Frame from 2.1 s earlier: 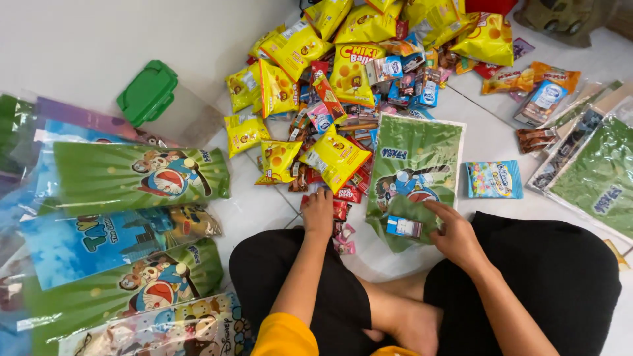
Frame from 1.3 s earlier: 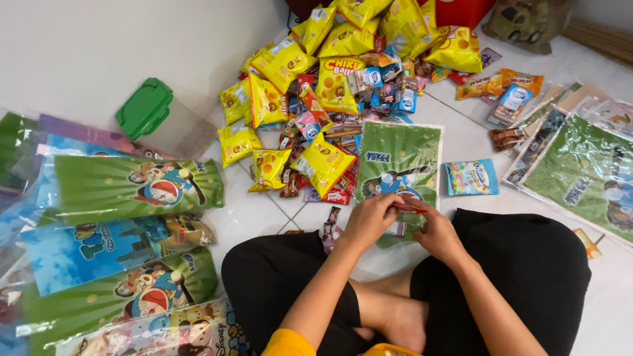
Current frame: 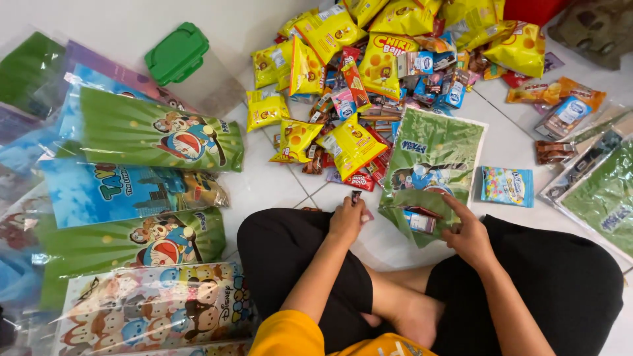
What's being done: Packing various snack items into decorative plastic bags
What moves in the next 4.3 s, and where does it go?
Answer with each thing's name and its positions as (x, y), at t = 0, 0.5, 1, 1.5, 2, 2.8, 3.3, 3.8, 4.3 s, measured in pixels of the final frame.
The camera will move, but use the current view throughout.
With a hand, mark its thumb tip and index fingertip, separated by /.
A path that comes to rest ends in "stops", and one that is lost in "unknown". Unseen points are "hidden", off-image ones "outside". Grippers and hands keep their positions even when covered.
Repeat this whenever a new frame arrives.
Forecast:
green Doraemon plastic bag: (433, 170) (427, 172) (426, 173) (436, 170) (428, 169) (428, 168) (425, 174) (421, 172) (420, 172)
yellow Chiki snack bag: (351, 146) (351, 146) (351, 146) (351, 146) (351, 146) (351, 146) (351, 146) (352, 144) (331, 134)
brown chocolate snack packet: (315, 160) (318, 161) (337, 161) (431, 211) (430, 213) (429, 215) (423, 211) stops
left hand: (361, 222)/(362, 209) (326, 170)/(315, 155) (341, 166)/(346, 167) (415, 199)/(420, 197) (412, 218)/(423, 199) (407, 207)/(409, 211) (384, 189)/(401, 184) (364, 181)/(356, 142) (315, 156)/(315, 135)

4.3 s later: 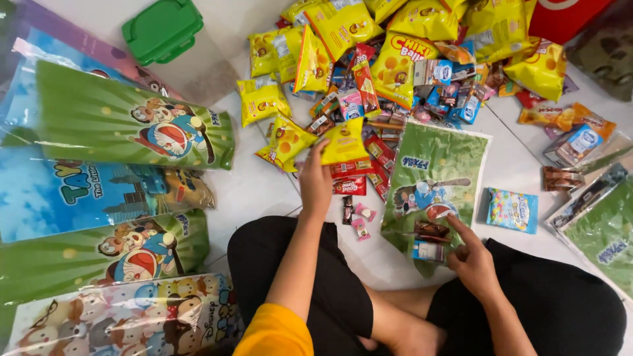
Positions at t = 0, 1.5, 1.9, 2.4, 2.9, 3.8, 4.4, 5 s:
yellow Chiki snack bag: (341, 141) (284, 162) stops
thin orange-brown snack stick: hidden hidden hidden hidden (383, 122) (429, 235) (422, 232) (422, 232)
small pink candy: (365, 213) (365, 213) (365, 213) (365, 213) (365, 213) (365, 213) (365, 213) (369, 225)
left hand: (323, 166)/(326, 143) (342, 213)/(344, 189) (342, 206)/(343, 182) (347, 193)/(351, 177) (380, 143)/(393, 133) (421, 235)/(427, 238) (359, 228)/(365, 201) (365, 223)/(370, 220)

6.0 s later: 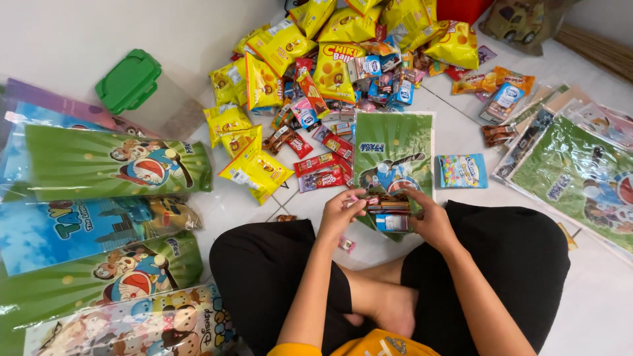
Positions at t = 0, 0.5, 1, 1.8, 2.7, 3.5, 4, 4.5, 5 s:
green Doraemon plastic bag: (394, 168) (391, 167) (392, 169) (397, 166) (394, 163) (397, 167) (388, 164) (189, 150) (122, 219)
yellow Chiki snack bag: (256, 171) (256, 171) (256, 171) (259, 170) (367, 204) (391, 198) (353, 180) hidden hidden
small pink candy: (351, 202) (356, 198) (393, 209) hidden hidden hidden hidden hidden hidden
left hand: (364, 204)/(362, 191) (351, 203)/(351, 188) (347, 198)/(348, 186) (272, 173)/(259, 179) (365, 217)/(351, 192) (342, 210)/(343, 214) (276, 176)/(289, 181) (2, 148)/(19, 155) (19, 278)/(17, 273)
right hand: (415, 218)/(404, 191) (414, 219)/(402, 191) (414, 219)/(403, 192) (412, 221)/(399, 190) (414, 217)/(405, 192) (432, 209)/(428, 193) (458, 169)/(406, 127) (429, 159)/(423, 137) (398, 172)/(394, 155)

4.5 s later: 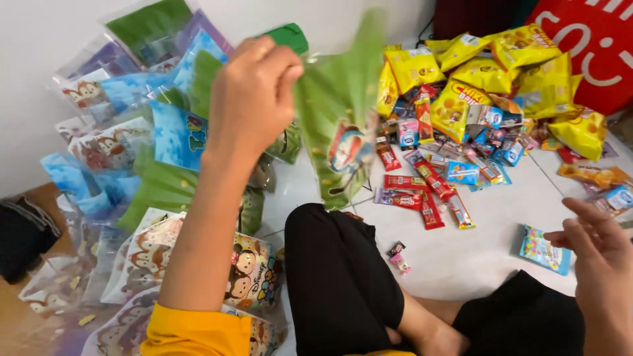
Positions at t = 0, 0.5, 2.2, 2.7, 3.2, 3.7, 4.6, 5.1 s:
green Doraemon plastic bag: (341, 124) (230, 154) stops
green Doraemon plastic bag: hidden hidden outside (417, 241) (446, 262) (468, 211) (475, 201) (474, 204)
left hand: (286, 66)/(293, 76) (161, 166)/(161, 161) (328, 226)/(334, 221) (394, 190)/(396, 190) (450, 244)/(460, 228) (399, 227)/(438, 232) (428, 239)/(424, 216) (432, 229)/(433, 228)
right hand: (570, 220)/(570, 199) (515, 220)/(514, 204) (554, 250)/(566, 260) (431, 322)/(443, 329) outside/(469, 338) (558, 245)/(548, 241) (458, 258)/(469, 250) (456, 260)/(464, 247)

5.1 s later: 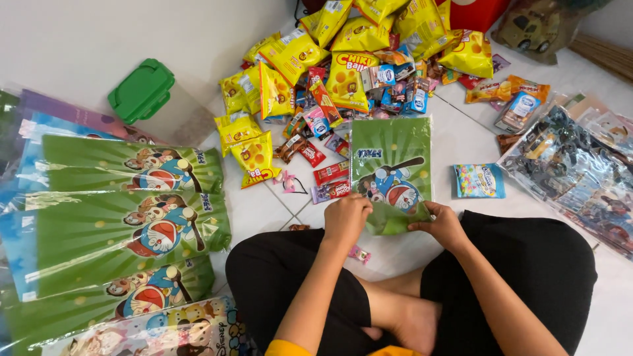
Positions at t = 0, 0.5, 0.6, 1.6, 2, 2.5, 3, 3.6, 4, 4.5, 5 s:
green Doraemon plastic bag: (393, 176) (393, 178) (391, 177) (392, 170) (390, 165) (402, 169) (405, 168) (405, 170) (403, 168) (405, 165) (402, 162)
pink and blue milk carton: (318, 122) (318, 122) (318, 122) (317, 118) (335, 138) (402, 215) (396, 218) stops
red Good Time cookie packet: (331, 191) (331, 191) (331, 191) (331, 191) (331, 191) (331, 191) (341, 188) (353, 187) (398, 205) (396, 200) (396, 200)
left hand: (370, 212)/(370, 211) (375, 229)/(381, 201) (374, 229)/(382, 200) (324, 120)/(309, 118) (334, 142)/(331, 135) (394, 224)/(402, 205) (339, 189)/(338, 171) (362, 188)/(357, 179) (384, 200)/(387, 205) (348, 173)/(345, 152) (355, 180)/(358, 166)
right hand: (406, 229)/(409, 213) (419, 228)/(413, 216) (427, 227)/(414, 209) (428, 224)/(408, 194) (425, 220)/(405, 190) (424, 226)/(414, 195) (421, 225)/(411, 195) (424, 225)/(411, 195) (421, 224)/(412, 192) stops

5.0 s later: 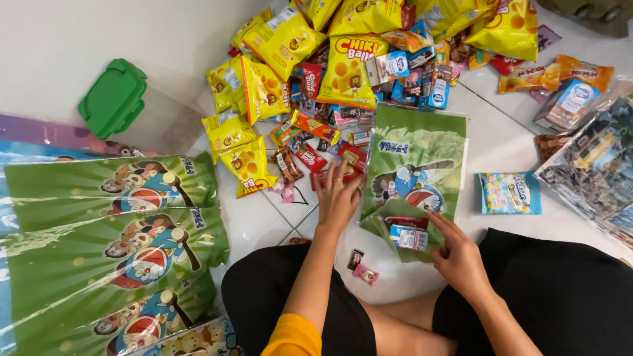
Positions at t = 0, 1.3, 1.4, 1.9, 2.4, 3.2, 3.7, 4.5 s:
green Doraemon plastic bag: (415, 180) (414, 183) (414, 185) (416, 186) (422, 181) (414, 186) (406, 194) (386, 190)
brown chocolate snack packet: (287, 165) (319, 184) (324, 189) (410, 221) (413, 224) (402, 228) stops
long red wafer bar: (331, 178) (333, 194) stops
left hand: (360, 194)/(364, 178) (328, 204)/(323, 182) (329, 210)/(327, 187) (418, 238)/(415, 218) (405, 221)/(409, 222) (380, 234)/(383, 227) (375, 256)/(377, 220) (368, 256)/(370, 217)
right hand: (441, 256)/(426, 212) (437, 252)/(425, 214) (436, 252)/(425, 215) (434, 254)/(428, 224) (430, 255)/(424, 216) (430, 258)/(421, 218) (471, 220)/(491, 189) (469, 222)/(475, 189)

